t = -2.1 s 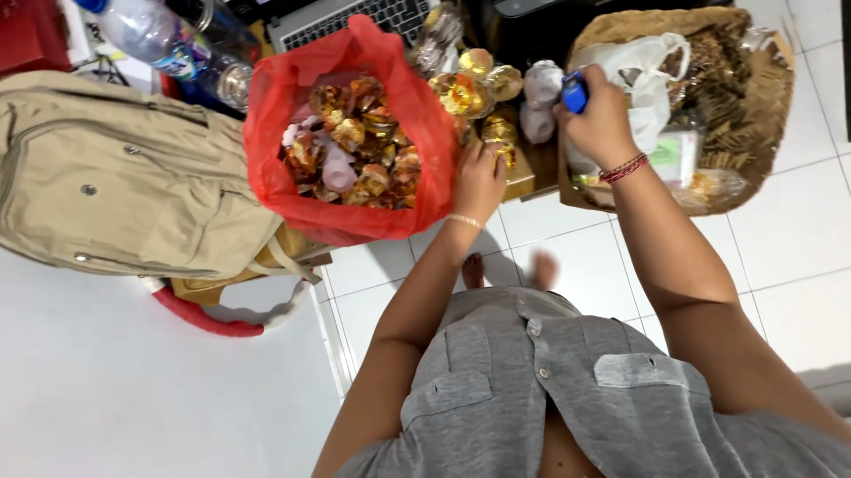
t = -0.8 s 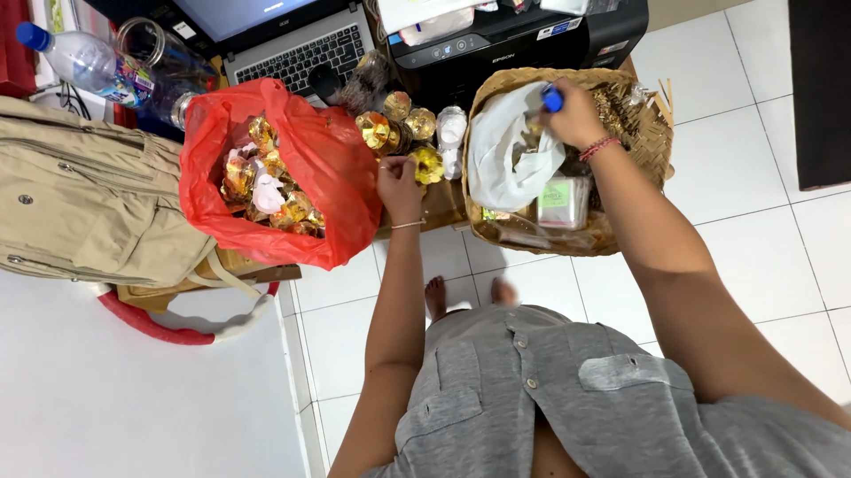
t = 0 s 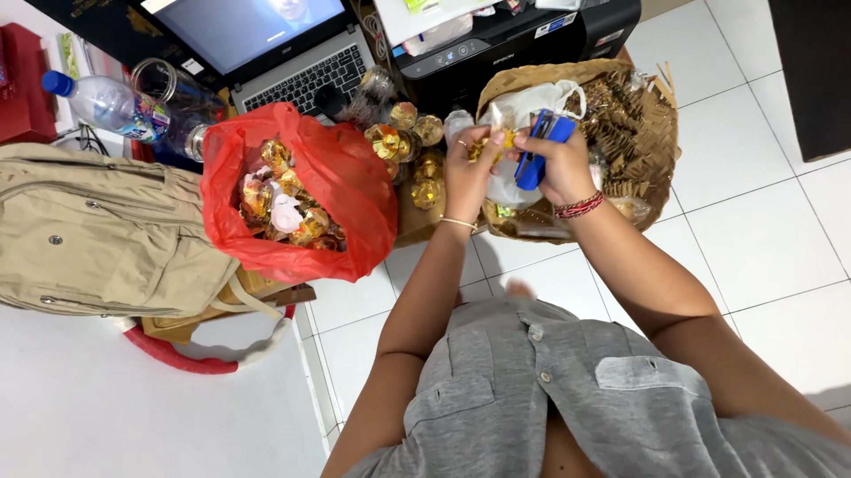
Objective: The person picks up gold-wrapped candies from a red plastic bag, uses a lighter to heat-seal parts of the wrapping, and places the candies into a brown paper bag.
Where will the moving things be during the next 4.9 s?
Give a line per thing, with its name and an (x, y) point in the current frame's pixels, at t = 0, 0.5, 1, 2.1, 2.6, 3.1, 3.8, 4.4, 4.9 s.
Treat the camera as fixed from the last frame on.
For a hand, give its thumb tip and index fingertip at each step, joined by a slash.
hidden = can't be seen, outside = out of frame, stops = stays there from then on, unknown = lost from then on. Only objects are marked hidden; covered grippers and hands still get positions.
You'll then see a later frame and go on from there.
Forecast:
blue stapler: (541, 150) (496, 158) (490, 163) (480, 156) (469, 174) (465, 170) (460, 149) (458, 167) (454, 173)
gold foil cup: (479, 149) (458, 172) (438, 165) (435, 172) (434, 172) (428, 173) (435, 181) (429, 174) (428, 177)
small clear packet with yellow label: (504, 138) (470, 179) (456, 187) (448, 183) hidden hidden hidden hidden hidden
left hand: (500, 134)/(493, 127) (477, 181)/(473, 179) (450, 167)/(448, 176) (444, 179)/(432, 155) (440, 179)/(430, 154) (436, 177)/(428, 152) (441, 180)/(435, 153) (433, 173)/(432, 157) (432, 178)/(435, 163)
right hand: (512, 139)/(530, 124) (482, 178)/(478, 151) (467, 182)/(470, 162) (452, 171)/(467, 148) (452, 191)/(461, 168) (446, 186)/(460, 166) (439, 172)/(442, 145) (444, 182)/(442, 141) (440, 190)/(448, 170)

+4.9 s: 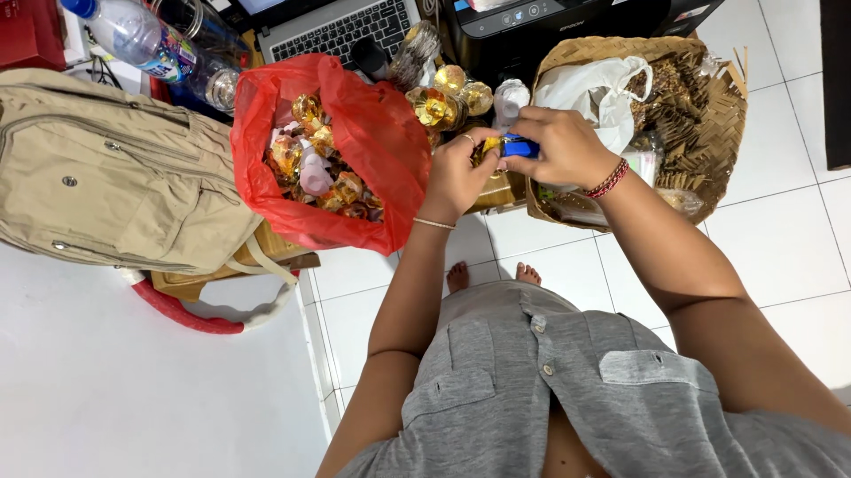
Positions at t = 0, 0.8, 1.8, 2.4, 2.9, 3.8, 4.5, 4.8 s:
blue stapler: (517, 146) (444, 133) (689, 77) (596, 110) (604, 101) (610, 124) (589, 126) (590, 131)
gold foil cup: (488, 147) (296, 140) hidden hidden hidden hidden hidden hidden
gold foil cup: hidden (471, 165) (471, 165) (486, 159) (517, 145) (545, 146) (534, 138) (531, 135)
left hand: (493, 149)/(498, 133) (303, 131)/(247, 127) (464, 169)/(457, 161) (482, 153)/(481, 149) (517, 139)/(519, 130) (546, 119)/(555, 122) (543, 136)/(542, 121) (535, 136)/(525, 103)
right hand: (501, 163)/(511, 142) (425, 150)/(430, 119) (650, 83)/(684, 66) (609, 122)/(592, 102) (603, 119)/(599, 96) (576, 142)/(584, 110) (557, 136)/(572, 116) (551, 141)/(571, 114)

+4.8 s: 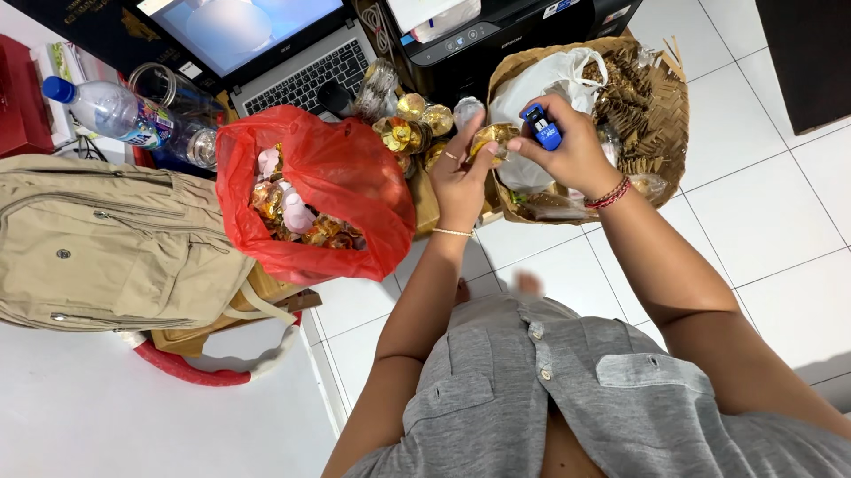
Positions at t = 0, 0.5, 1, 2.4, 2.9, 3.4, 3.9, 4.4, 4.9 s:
blue stapler: (543, 127) (528, 148) (526, 142) (467, 152) (399, 152) (491, 127) (596, 122) (559, 98) (537, 116)
gold foil cup: (492, 141) (492, 144) (493, 148) (443, 157) (274, 190) hidden hidden hidden hidden
gold foil cup: (440, 159) (440, 159) (440, 159) (440, 159) (440, 159) (440, 159) (440, 159) (452, 160) (471, 155)
left hand: (492, 140)/(477, 112) (493, 142)/(479, 114) (498, 144)/(484, 120) (445, 158)/(447, 141) (261, 189)/(244, 187) (432, 161)/(430, 153) (444, 159)/(443, 159) (444, 155)/(447, 149) (454, 153)/(452, 152)
right hand: (509, 143)/(522, 116) (504, 168)/(512, 141) (500, 154)/(524, 146) (459, 179)/(459, 141) (385, 184)/(394, 149) (470, 95)/(474, 108) (596, 80)/(587, 100) (559, 113)/(555, 111) (541, 132)/(531, 114)

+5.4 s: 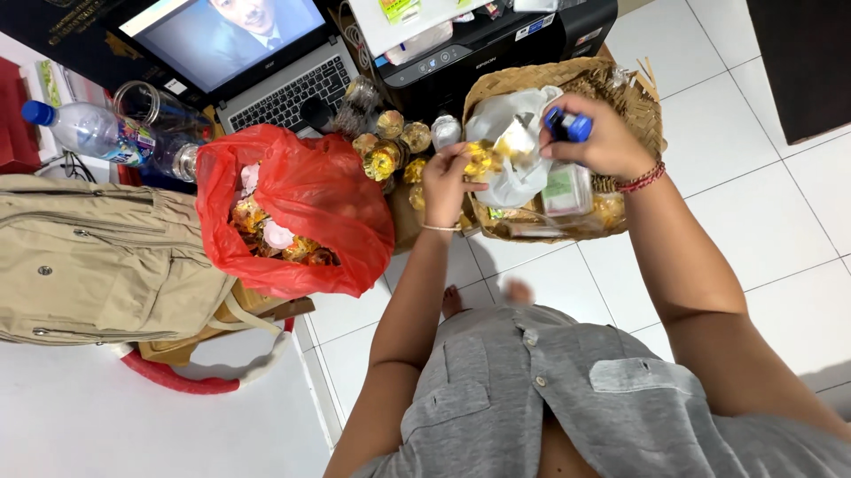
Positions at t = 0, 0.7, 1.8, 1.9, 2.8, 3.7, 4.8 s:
blue stapler: (568, 125) (512, 151) (448, 179) (448, 177) (414, 189) (342, 188) (580, 110)
gold foil cup: (479, 159) (461, 169) (415, 185) (414, 183) (388, 202) (245, 234) hidden
small clear packet with yellow label: (516, 141) (467, 165) hidden hidden hidden hidden hidden
left hand: (467, 154)/(466, 149) (460, 168)/(451, 149) (413, 185)/(404, 168) (414, 185)/(401, 167) (394, 197)/(391, 186) (236, 236)/(232, 233) (420, 201)/(413, 194)
right hand: (542, 159)/(541, 126) (487, 167)/(492, 144) (429, 192)/(440, 177) (427, 189)/(439, 175) (404, 213)/(405, 183) (330, 211)/(335, 183) (548, 117)/(572, 102)

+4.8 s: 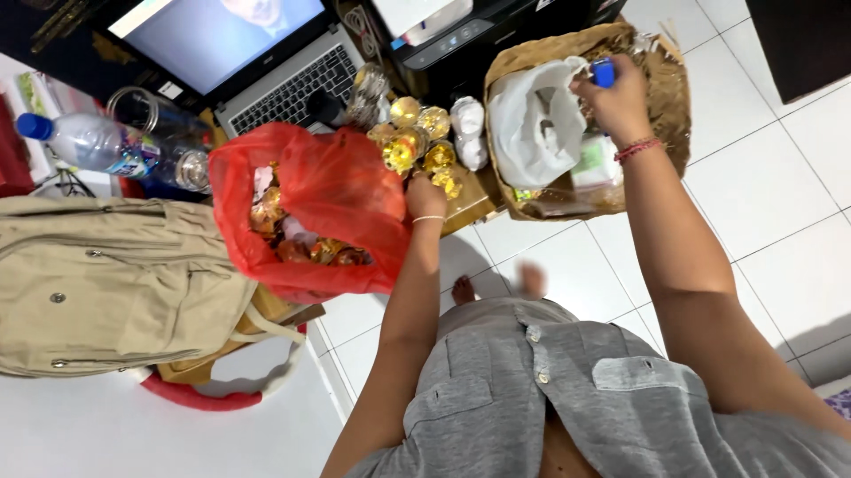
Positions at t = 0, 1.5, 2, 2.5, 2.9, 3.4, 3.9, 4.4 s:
blue stapler: (602, 73) (510, 103) (505, 112) (550, 68) (619, 65) (534, 104) (473, 155) (474, 149)
gold foil cup: (445, 185) (456, 162) (452, 164) (457, 155) (477, 140) (489, 150) (455, 185) (443, 182)
small clear packet with yellow label: hidden hidden hidden hidden (574, 80) (474, 105) (460, 173) (452, 170)
left hand: (434, 186)/(426, 180) (444, 162)/(443, 159) (441, 163)/(441, 160) (446, 153)/(446, 151) (467, 143)/(472, 120) (485, 129)/(488, 126) (469, 184)/(465, 175) (448, 175)/(448, 167)
right hand: (570, 83)/(593, 66) (509, 116)/(505, 99) (506, 124)/(506, 107) (539, 88)/(541, 67) (592, 78)/(601, 53) (498, 110)/(512, 86) (476, 167)/(456, 149) (479, 161)/(465, 143)

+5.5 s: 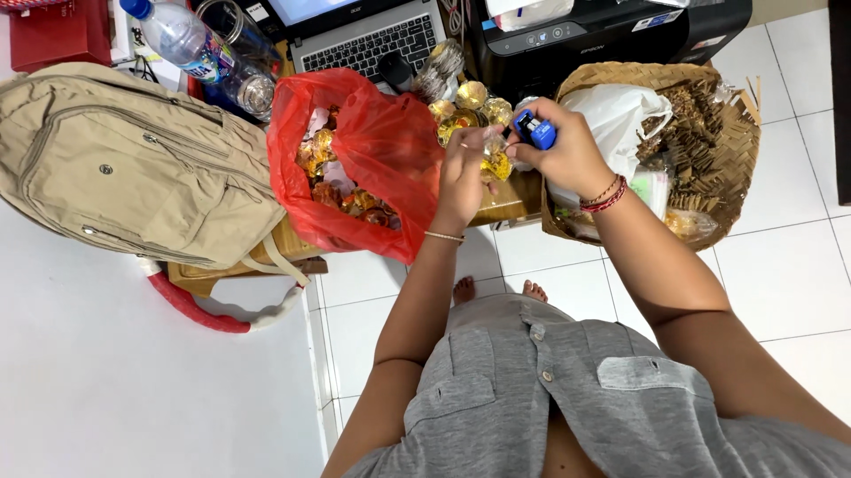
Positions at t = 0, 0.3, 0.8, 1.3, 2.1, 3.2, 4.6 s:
blue stapler: (535, 130) (523, 129) (531, 125) (534, 124) (513, 149) (502, 150) (514, 116)
gold foil cup: (495, 162) (489, 155) (485, 151) (488, 149) (482, 148) (471, 155) hidden
left hand: (479, 128)/(497, 128) (486, 144)/(486, 124) (481, 139)/(459, 125) (480, 146)/(477, 126) (476, 146)/(478, 131) (479, 160)/(477, 138) (386, 146)/(396, 160)
right hand: (506, 152)/(506, 128) (502, 142)/(506, 114) (499, 144)/(507, 120) (498, 142)/(507, 115) (492, 168)/(502, 142) (490, 176)/(486, 134) (500, 94)/(501, 88)

